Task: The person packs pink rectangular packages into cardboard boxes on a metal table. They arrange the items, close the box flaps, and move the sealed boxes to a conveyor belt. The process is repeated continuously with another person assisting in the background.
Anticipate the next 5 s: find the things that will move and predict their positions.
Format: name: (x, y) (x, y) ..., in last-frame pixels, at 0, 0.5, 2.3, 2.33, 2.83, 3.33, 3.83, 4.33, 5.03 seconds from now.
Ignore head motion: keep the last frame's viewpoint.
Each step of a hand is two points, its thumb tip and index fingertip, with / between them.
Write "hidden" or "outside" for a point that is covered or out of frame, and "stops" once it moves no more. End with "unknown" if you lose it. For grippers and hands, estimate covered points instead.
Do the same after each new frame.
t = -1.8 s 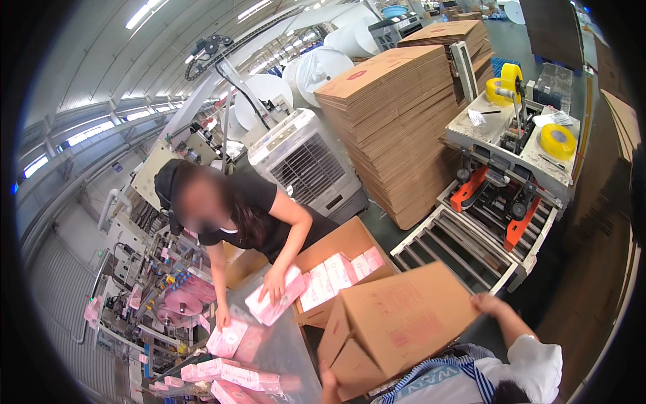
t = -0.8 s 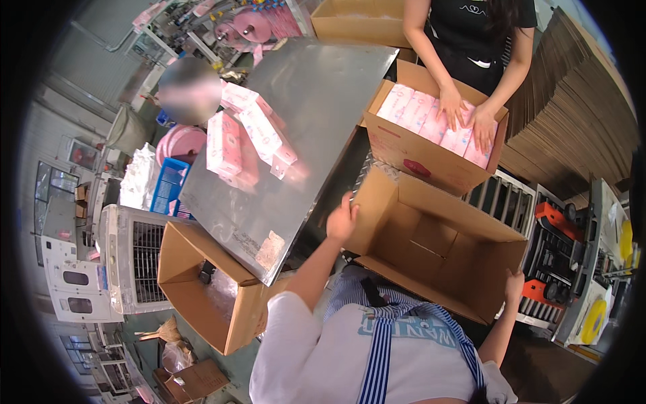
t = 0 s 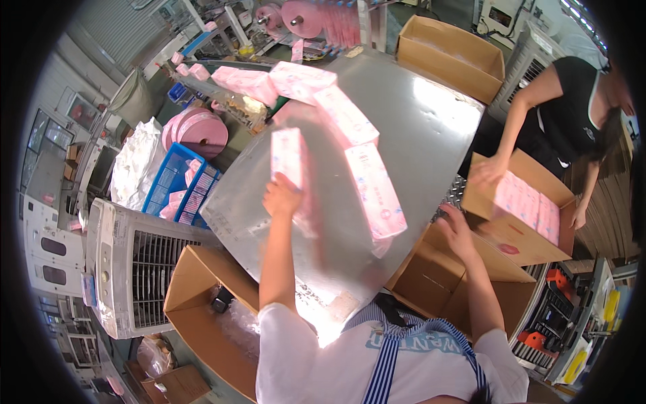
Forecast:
pink tissue package: (288, 162) (373, 237) (420, 262) stops
pink tissue package: (376, 190) (413, 234) (437, 268) stops
pink tissue package: (346, 114) (346, 114) (346, 114) (346, 114) (414, 183) (407, 201) (504, 280) (505, 287) (480, 287)
pink tissue package: (250, 84) (250, 84) (374, 208) (373, 206) (373, 206) (362, 214) (457, 252) (466, 280) (466, 280)
pink tissue package: hidden (315, 111) (315, 111) (315, 111) (347, 169) (321, 212) (419, 252) (456, 275) (452, 273)
left hand: (306, 193)/(277, 176) (368, 249)/(364, 240) (382, 207)/(383, 186) (381, 194)/(381, 173) (346, 206)/(342, 194) (312, 225)/(314, 211) (404, 292)/(406, 274) (454, 281)/(460, 264) (315, 293)/(302, 282)
right hand: (443, 222)/(446, 209) (427, 241)/(419, 231) (436, 209)/(440, 203) (440, 207)/(445, 199) (420, 169)/(422, 169) (411, 239)/(416, 210) (484, 307)/(503, 275) (474, 304)/(487, 292) (439, 288)/(437, 280)

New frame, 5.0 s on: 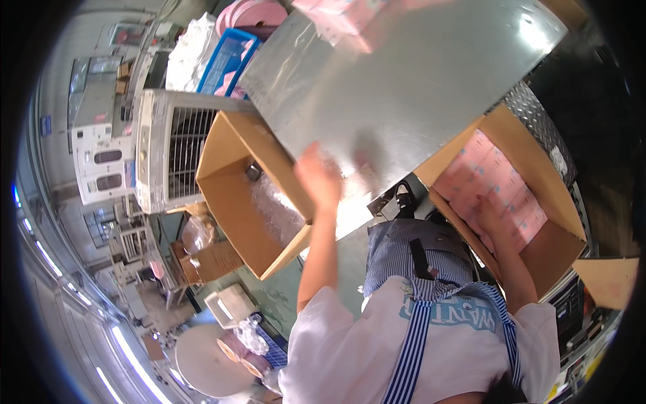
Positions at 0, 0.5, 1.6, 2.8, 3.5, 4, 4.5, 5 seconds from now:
row of four pink tissue packages: hidden hidden outside outside (389, 56) (338, 118) (334, 117) (342, 118)
pink tissue package: hidden hidden hidden outside outside outside outside (397, 20)
left hand: (329, 160)/(316, 144) (295, 184)/(296, 193) (423, 165)/(424, 172) outside (331, 72)/(334, 76) (280, 141)/(285, 142) (281, 137)/(286, 136) (278, 130)/(284, 130)
right hand: (479, 210)/(479, 199) (474, 196)/(474, 192) (442, 195)/(446, 167) (485, 163)/(492, 154) (463, 55)/(463, 58) outside outside (389, 26)/outside

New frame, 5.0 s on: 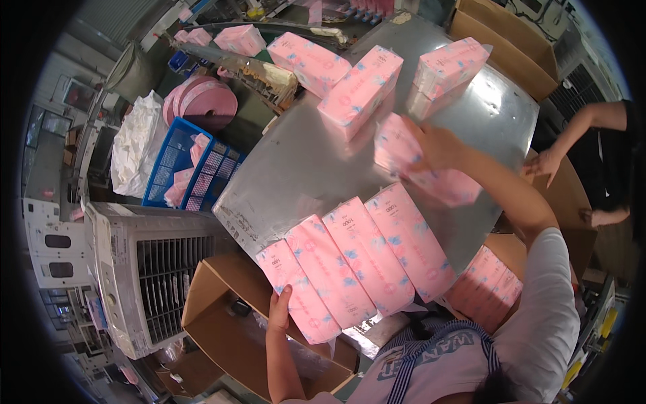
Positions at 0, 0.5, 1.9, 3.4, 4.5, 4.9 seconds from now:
brown cardboard box: (490, 283) (490, 283) (490, 283) (522, 314) (526, 316) (551, 312)
row of four pink tissue packages: (355, 263) (374, 255) (521, 302) (514, 304) hidden hidden
pink tissue package: (424, 160) (469, 219) (525, 333) (526, 320) hidden hidden
left hand: (288, 286)/(286, 277) (278, 253)/(298, 245) (488, 276)/(499, 251) (481, 271)/(478, 253) (483, 292)/(476, 280) (511, 293)/(504, 285)
right hand: (411, 164)/(405, 116) (480, 191)/(460, 192) (531, 318)/(547, 304) (530, 327)/(534, 325) (529, 326)/(536, 325) (561, 305)/(561, 306)

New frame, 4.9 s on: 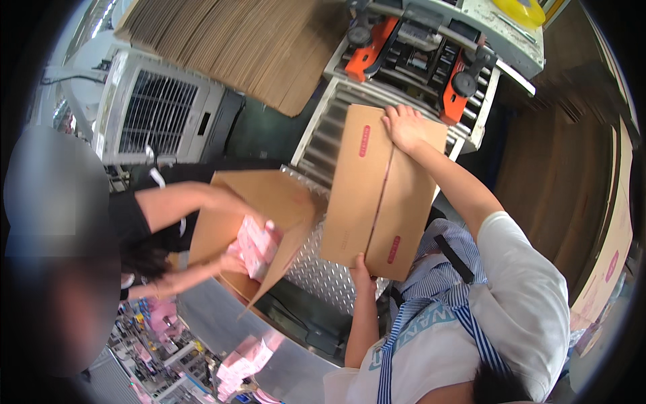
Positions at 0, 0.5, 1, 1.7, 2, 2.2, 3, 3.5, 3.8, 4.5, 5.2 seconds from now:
brown cardboard box: (382, 192) (396, 84) (407, 56) (441, 49) (441, 49) (441, 49) hidden hidden hidden hidden hidden
brown cardboard box: (606, 242) (606, 242) (606, 242) (606, 242) (606, 242) (606, 242) (610, 251) (611, 256) (626, 266) (410, 323) (351, 318)
left hand: (359, 254)/(355, 250) (355, 157)/(325, 163) (379, 119)/(364, 127) (378, 266)/(376, 263) (369, 271)/(369, 268) (360, 273)/(361, 273) (449, 270)/(448, 262) (416, 284)/(414, 280) (427, 283)/(426, 277) (332, 351)/(320, 357) (288, 337)/(279, 335)
right hand: (384, 120)/(389, 110) (400, 83)/(389, 68) (410, 131)/(404, 104) (448, 123)/(446, 105) (545, 180)/(547, 166) (595, 220)/(605, 215) (564, 309)/(573, 299) (565, 310)/(568, 302) (599, 327)/(604, 324) (525, 263)/(546, 254) (384, 337)/(380, 340)

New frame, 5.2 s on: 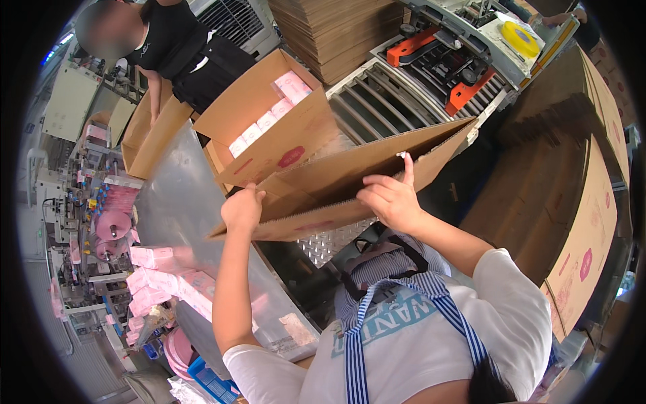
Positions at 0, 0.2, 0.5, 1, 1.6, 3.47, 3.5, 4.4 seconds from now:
brown cardboard box: (338, 187) (325, 174) (324, 162) (382, 171) (382, 171) (314, 192) (313, 192) (330, 178)
left hand: (261, 195)/(251, 195) (234, 206)/(227, 208) (250, 209)/(238, 200) (323, 172)/(315, 161) (326, 173)/(310, 151) (244, 238)/(238, 236) (245, 239)/(240, 236) (308, 225)/(309, 213)
right hand: (372, 200)/(368, 197) (416, 208)/(412, 209) (412, 184)/(413, 173) (328, 164)/(317, 147) (332, 164)/(325, 154) (418, 117)/(429, 91) (406, 110)/(418, 88) (374, 177)/(373, 159)

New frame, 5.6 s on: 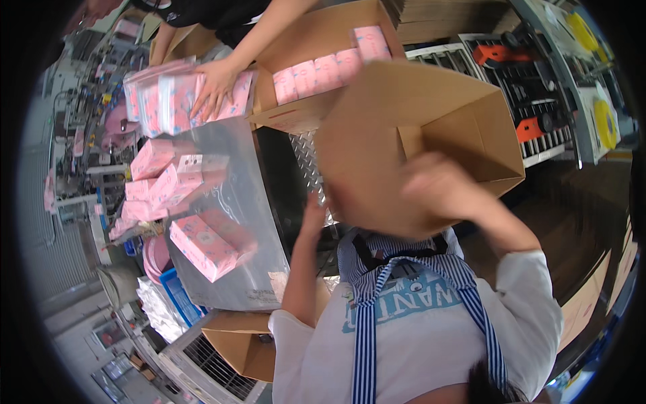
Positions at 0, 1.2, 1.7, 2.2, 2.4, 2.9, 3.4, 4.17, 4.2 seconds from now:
brown cardboard box: (414, 146) (330, 187) stops
pink tissue package: (204, 247) (177, 254) (210, 266) (234, 250) (288, 212) (301, 201) (301, 201) hidden hidden
pink tissue package: hidden (181, 187) (194, 205) (276, 216) (329, 194) (338, 192) (319, 197) stops
pink tissue package: hidden (153, 229) (153, 229) (153, 229) (153, 229) (153, 229) (192, 234) (219, 218) (219, 218)
pink tissue package: hidden (208, 112) (208, 112) (208, 112) (208, 112) (208, 112) (212, 110) (247, 194) (246, 194)
pink tissue package: hidden hidden (151, 196) (151, 196) (151, 196) (151, 196) (151, 196) (168, 215) (172, 223)
left hand: (321, 193)/(316, 185) (214, 247)/(192, 248) (235, 263)/(238, 257) (245, 245)/(260, 236) (298, 217)/(290, 196) (270, 206)/(267, 198) (221, 257)/(195, 251) (195, 231)/(179, 228) (198, 237)/(184, 233)
right hand: (418, 203)/(411, 194) (338, 147)/(320, 116) (219, 198)/(199, 178) (276, 203)/(293, 198) (336, 193)/(340, 184) (348, 207)/(345, 200) (215, 125)/(194, 129) (220, 186)/(233, 179) (219, 186)/(231, 180)

